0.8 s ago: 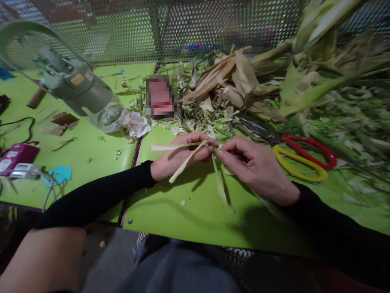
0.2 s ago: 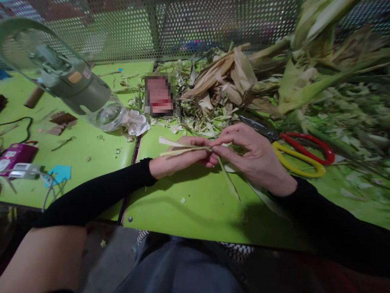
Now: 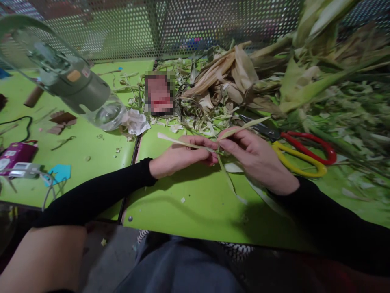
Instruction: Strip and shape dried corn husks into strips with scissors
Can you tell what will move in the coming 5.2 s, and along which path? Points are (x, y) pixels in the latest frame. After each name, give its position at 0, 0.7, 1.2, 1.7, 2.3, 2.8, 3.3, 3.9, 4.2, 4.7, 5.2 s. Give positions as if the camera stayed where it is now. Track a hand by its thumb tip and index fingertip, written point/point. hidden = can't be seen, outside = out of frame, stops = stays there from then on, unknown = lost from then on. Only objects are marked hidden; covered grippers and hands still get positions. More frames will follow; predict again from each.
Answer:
pale green corn husk strips: (216, 149) (222, 142) (211, 134) (213, 141) (212, 142) (214, 140) (212, 145) (203, 157) (214, 146) (219, 144) (221, 149)
left hand: (218, 154)/(218, 150) (208, 141)/(219, 135) (213, 133)/(211, 127) (220, 147)/(214, 138) (212, 139)/(209, 135) (224, 148)/(214, 146) (224, 146)/(212, 149) (218, 164)/(213, 148) (224, 157)/(217, 143) (228, 148)/(216, 142) (229, 147)/(214, 148)
right hand: (215, 137)/(215, 144) (226, 130)/(229, 135) (209, 149)/(205, 149) (215, 141)/(214, 145) (217, 147)/(208, 150) (210, 140)/(216, 139) (215, 146)/(209, 148) (204, 161)/(199, 158) (212, 144)/(212, 146) (212, 140)/(222, 138) (238, 128)/(223, 134)

